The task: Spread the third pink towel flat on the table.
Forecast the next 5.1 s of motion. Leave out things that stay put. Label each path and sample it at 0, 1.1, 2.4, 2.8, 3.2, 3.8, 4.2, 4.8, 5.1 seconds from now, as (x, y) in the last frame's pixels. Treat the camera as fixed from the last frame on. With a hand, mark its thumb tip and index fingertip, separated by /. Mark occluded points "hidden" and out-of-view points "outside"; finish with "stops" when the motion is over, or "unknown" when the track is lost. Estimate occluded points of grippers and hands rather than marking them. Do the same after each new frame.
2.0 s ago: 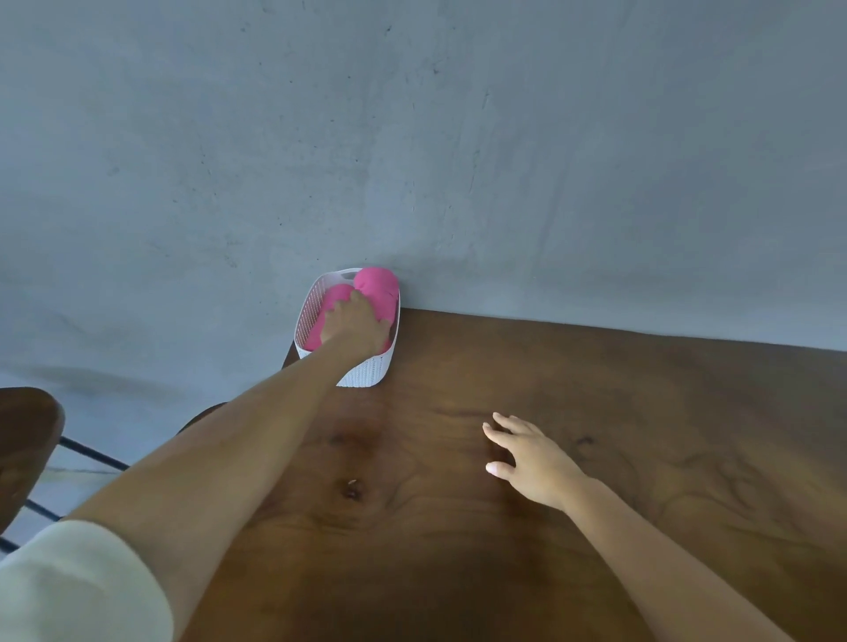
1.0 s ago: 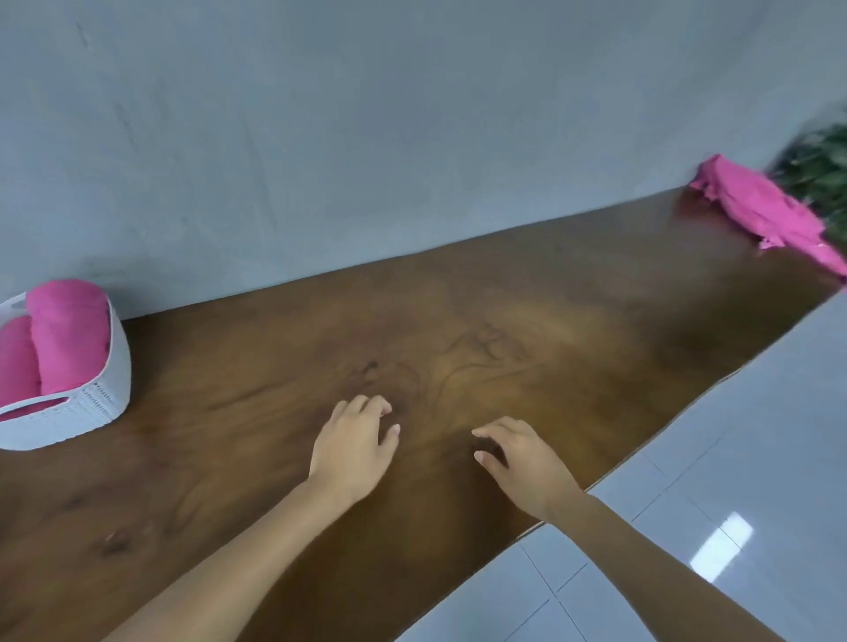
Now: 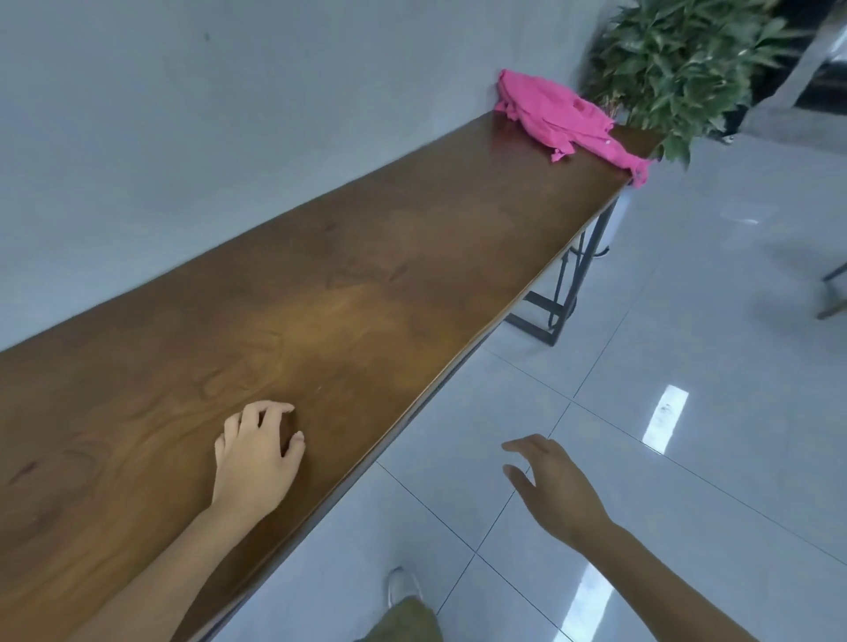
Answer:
large pink towel with hanging loop: (566, 119) (566, 119) (572, 118) (569, 94) (526, 100) (494, 142) (493, 148) (495, 144) (493, 154)
left hand: (294, 435)/(290, 416) (465, 238)/(454, 227) (497, 202)/(468, 198) (495, 206)/(469, 200) (456, 205)/(448, 205) (379, 226)/(378, 230) (431, 186)/(434, 192) (472, 191)/(472, 188) (480, 188)/(481, 182)
right hand: (509, 463)/(503, 444) (593, 271)/(590, 265) (634, 150)/(634, 156) (611, 100)/(611, 110) (525, 122)/(527, 125) (432, 225)/(431, 230) (477, 179)/(474, 185) (480, 147)/(475, 150) (476, 163)/(470, 178)

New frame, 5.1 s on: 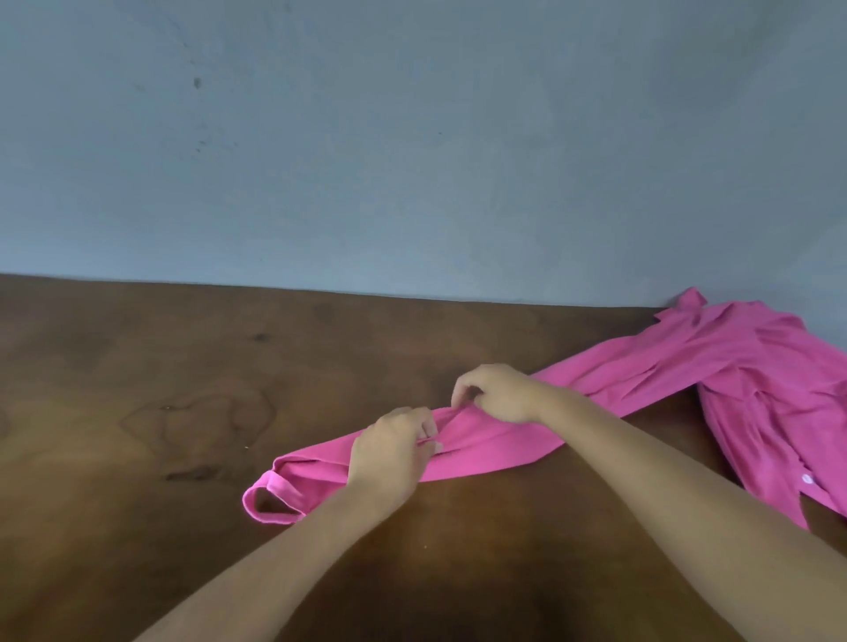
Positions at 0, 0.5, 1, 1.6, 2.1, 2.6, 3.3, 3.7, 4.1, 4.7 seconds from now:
large pink towel with hanging loop: (582, 384) (510, 431) (409, 413) (234, 423) (203, 428) (221, 488) outside outside outside hidden
left hand: (436, 442)/(433, 439) (365, 407)/(358, 409) (234, 335)/(223, 334) (81, 366)/(77, 365) (79, 410)/(77, 401) (35, 479)/(12, 488) outside outside outside unknown
right hand: (486, 394)/(456, 409) (476, 383)/(480, 383) (411, 348)/(414, 333) (264, 439)/(277, 447) (288, 442)/(295, 430) (309, 499)/(313, 498) outside outside outside outside

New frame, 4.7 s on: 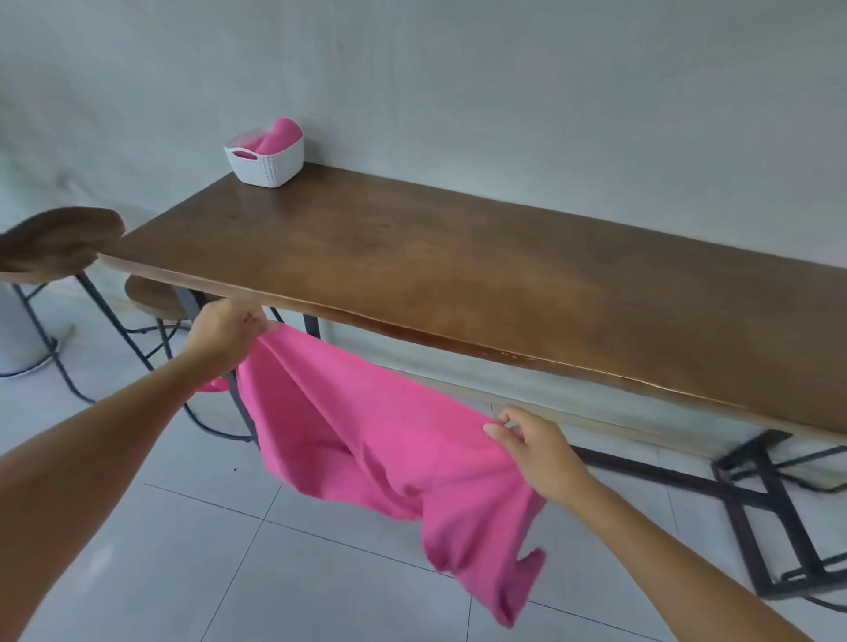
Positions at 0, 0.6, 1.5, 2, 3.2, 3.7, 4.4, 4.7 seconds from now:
large pink towel with hanging loop: (390, 443) (365, 448) (462, 420) (502, 387) (497, 332) (500, 305) (512, 264) (515, 259)
left hand: (264, 327)/(252, 340) (264, 279)/(248, 289) (306, 287)/(297, 303) (360, 290)/(337, 295) (391, 238)/(382, 242) (414, 210)/(404, 211) (428, 188)/(416, 190) (432, 185)/(418, 188)
right hand: (487, 424)/(501, 440) (498, 457)/(510, 470) (669, 414)/(667, 428) (676, 360)/(683, 371) (641, 296)/(643, 305) (637, 268)/(638, 275) (626, 229)/(629, 234) (624, 225)/(629, 230)

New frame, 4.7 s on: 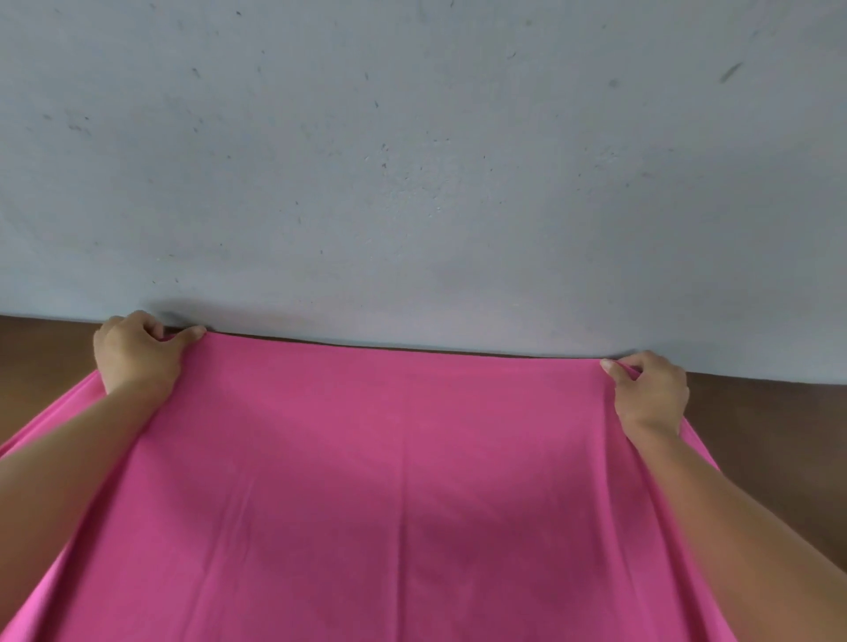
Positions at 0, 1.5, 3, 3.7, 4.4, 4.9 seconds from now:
large pink towel with hanging loop: (400, 503) (352, 636) outside outside outside outside
left hand: (201, 330)/(160, 351) outside outside outside outside outside
right hand: (606, 363)/(616, 373) (291, 586)/(295, 562) outside outside outside outside

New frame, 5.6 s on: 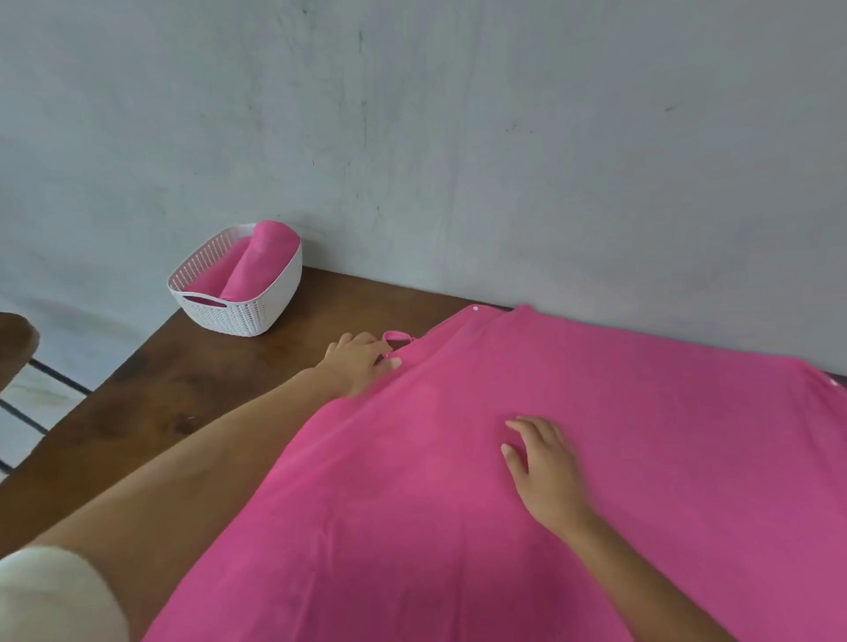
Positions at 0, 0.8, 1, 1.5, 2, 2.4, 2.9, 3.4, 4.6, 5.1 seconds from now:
large pink towel with hanging loop: (582, 490) (553, 458) (557, 474) (532, 461) (511, 454) (521, 459) (522, 474) (528, 481) (570, 500) (570, 500)
left hand: (396, 358)/(391, 357) (436, 324)/(441, 307) (444, 389)/(453, 367) (372, 337)/(368, 332) (349, 276)/(347, 283) (334, 248)/(337, 251) (355, 312)/(345, 296) (354, 296)/(349, 278) (395, 431)/(394, 410) (681, 609)/(661, 554)
right hand: (509, 447)/(511, 425) (509, 441)/(509, 423) (507, 419)/(508, 399) (422, 344)/(428, 329) (428, 329)/(423, 319) (444, 374)/(439, 356) (469, 395)/(477, 377) (468, 390)/(476, 378) (580, 512)/(577, 480) outside

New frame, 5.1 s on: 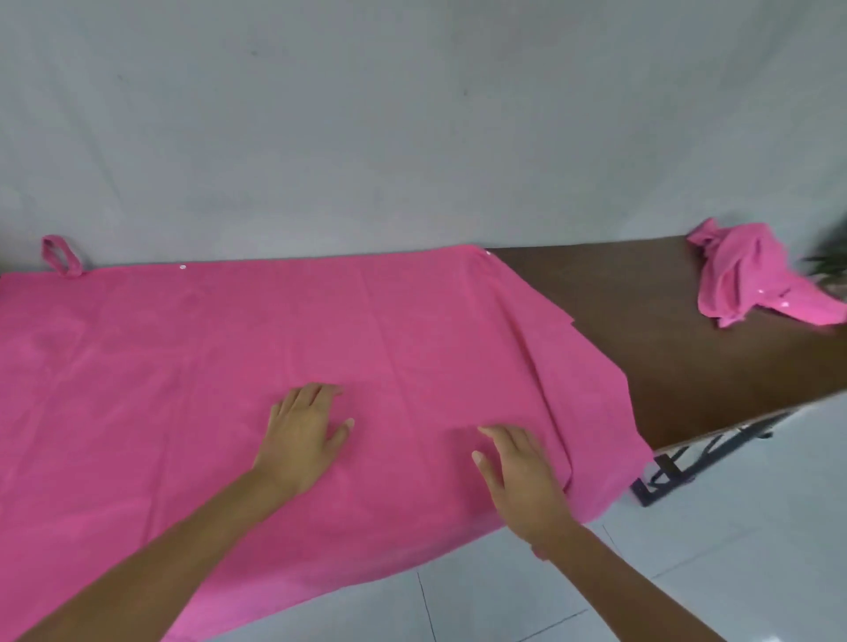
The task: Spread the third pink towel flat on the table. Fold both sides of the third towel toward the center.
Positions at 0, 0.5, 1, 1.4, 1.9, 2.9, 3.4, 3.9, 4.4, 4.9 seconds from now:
large pink towel with hanging loop: (318, 417) (318, 417) (318, 417) (389, 387) (400, 386) (469, 387) (495, 382) (491, 379) (477, 343) (476, 346)
left hand: (348, 421)/(338, 393) (525, 454)/(509, 417) (571, 445)/(540, 399) (562, 449)/(535, 411) (564, 447)/(539, 408) (584, 423)/(540, 414) (585, 418)/(542, 411) (538, 342)/(505, 329) (516, 314)/(481, 302) (513, 317)/(481, 305)
right hand: (476, 450)/(481, 434) (638, 501)/(638, 477) (629, 436)/(631, 416) (643, 423)/(644, 406) (698, 393)/(679, 390) (751, 423)/(738, 408) (753, 406)/(743, 408) (673, 337)/(666, 329) (586, 303)/(588, 289) (577, 265)/(584, 263)

